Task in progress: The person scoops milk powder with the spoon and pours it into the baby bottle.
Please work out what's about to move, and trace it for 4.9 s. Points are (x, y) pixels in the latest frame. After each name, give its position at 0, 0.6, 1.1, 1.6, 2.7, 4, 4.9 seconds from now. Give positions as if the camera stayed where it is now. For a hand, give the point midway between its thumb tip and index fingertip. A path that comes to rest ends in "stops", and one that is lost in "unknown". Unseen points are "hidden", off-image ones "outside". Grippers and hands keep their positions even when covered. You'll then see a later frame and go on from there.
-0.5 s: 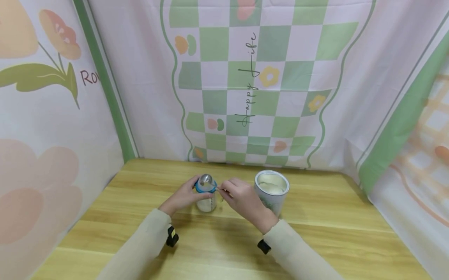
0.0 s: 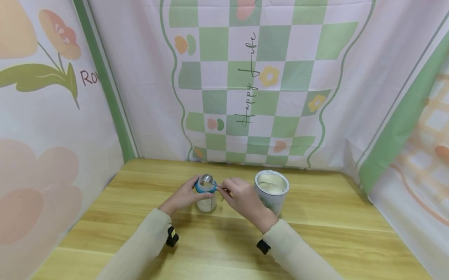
metal measuring spoon: (211, 183) (213, 181) (216, 175) (223, 173) (258, 169) (278, 181) (276, 186)
left hand: (220, 185) (220, 185) (219, 184) (220, 185) (223, 178) (258, 180) (274, 183)
right hand: (229, 191) (229, 187) (235, 175) (245, 170) (282, 164) (297, 178) (290, 181)

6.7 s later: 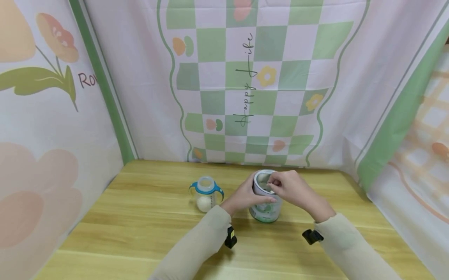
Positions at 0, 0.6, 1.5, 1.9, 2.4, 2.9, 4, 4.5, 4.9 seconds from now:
metal measuring spoon: (269, 186) (267, 185) (273, 181) (273, 181) (277, 183) (280, 184) (278, 177) (274, 174) (268, 172)
left hand: (280, 185) (280, 185) (280, 185) (280, 185) (280, 184) (279, 185) (275, 181) (270, 179) (263, 176)
right hand: (277, 186) (276, 187) (290, 177) (292, 176) (302, 175) (305, 177) (302, 170) (299, 168) (292, 165)

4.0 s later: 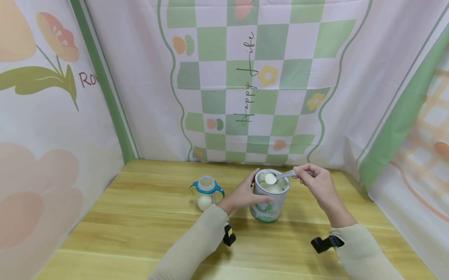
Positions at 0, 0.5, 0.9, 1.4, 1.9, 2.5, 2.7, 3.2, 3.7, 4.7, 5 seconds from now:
metal measuring spoon: (279, 177) (275, 174) (269, 172) (256, 171) (239, 170) (221, 172) (218, 173) (213, 176) (212, 179) stops
left hand: (276, 181) (271, 179) (263, 175) (247, 170) (229, 171) (219, 182) stops
right hand: (303, 170) (301, 167) (293, 165) (280, 163) (263, 163) (245, 165) (241, 166) (235, 170) (231, 176) (232, 191) (231, 192)

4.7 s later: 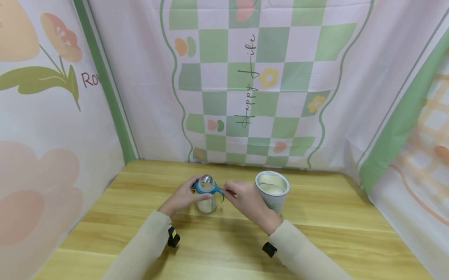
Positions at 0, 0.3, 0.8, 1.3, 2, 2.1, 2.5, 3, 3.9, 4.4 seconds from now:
metal measuring spoon: (211, 183) (211, 183) (211, 183) (213, 181) (216, 176) (217, 175) (225, 176) (238, 174) (265, 170) (275, 172)
left hand: (218, 185) (218, 185) (218, 185) (218, 184) (218, 185) (218, 185) (218, 185) (218, 185) (222, 182) (228, 177)
right hand: (232, 193) (231, 193) (231, 192) (232, 188) (237, 178) (239, 177) (247, 174) (262, 169) (290, 167) (300, 169)

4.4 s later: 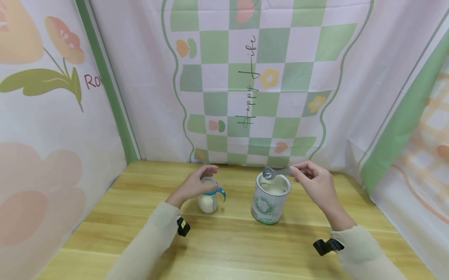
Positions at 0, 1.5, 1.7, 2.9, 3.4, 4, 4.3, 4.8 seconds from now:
metal measuring spoon: (276, 172) (279, 185) (279, 186) (273, 187) (269, 187) (272, 187) stops
left hand: (229, 177) (266, 182) (270, 183) (279, 183) stops
right hand: (300, 169) (296, 180) (295, 181) (285, 186) (280, 189) (288, 181) (292, 179) (295, 179)

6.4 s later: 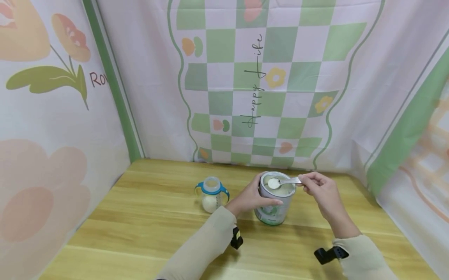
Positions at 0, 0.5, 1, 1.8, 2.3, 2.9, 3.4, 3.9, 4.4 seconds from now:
metal measuring spoon: (282, 182) (282, 178) (279, 175) (261, 168) (245, 168) (228, 171) (221, 173) (219, 177) (216, 181)
left hand: (284, 185) (284, 185) (279, 181) (261, 171) (243, 168) (227, 180) (225, 184) stops
right hand: (308, 178) (308, 174) (305, 171) (287, 164) (270, 162) (251, 165) (243, 166) (238, 172) (234, 178)

